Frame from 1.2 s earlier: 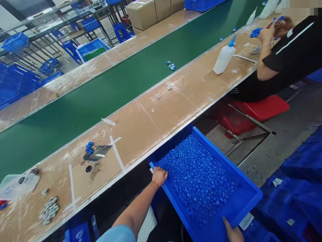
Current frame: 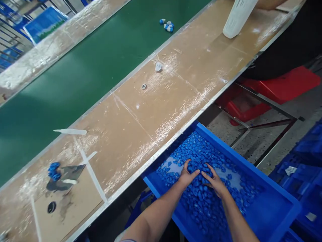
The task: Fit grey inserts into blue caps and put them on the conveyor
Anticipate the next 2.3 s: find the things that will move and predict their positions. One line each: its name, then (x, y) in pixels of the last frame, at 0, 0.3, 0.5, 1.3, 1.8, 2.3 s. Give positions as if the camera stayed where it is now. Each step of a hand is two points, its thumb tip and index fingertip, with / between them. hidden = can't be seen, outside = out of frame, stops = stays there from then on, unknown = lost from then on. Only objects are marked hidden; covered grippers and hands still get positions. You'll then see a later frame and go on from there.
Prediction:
handful of blue caps: (198, 171) (197, 176) (201, 180) (120, 140) (118, 137) (118, 137)
left hand: (199, 172)/(191, 160) (197, 168)/(193, 162) (199, 175)/(198, 168) (109, 140)/(110, 134) (99, 138)/(95, 133) (179, 195)/(177, 178)
right hand: (203, 171)/(205, 164) (203, 172)/(204, 166) (207, 178)/(209, 173) (111, 135)/(118, 130) (150, 150)/(149, 143) (220, 203)/(230, 194)

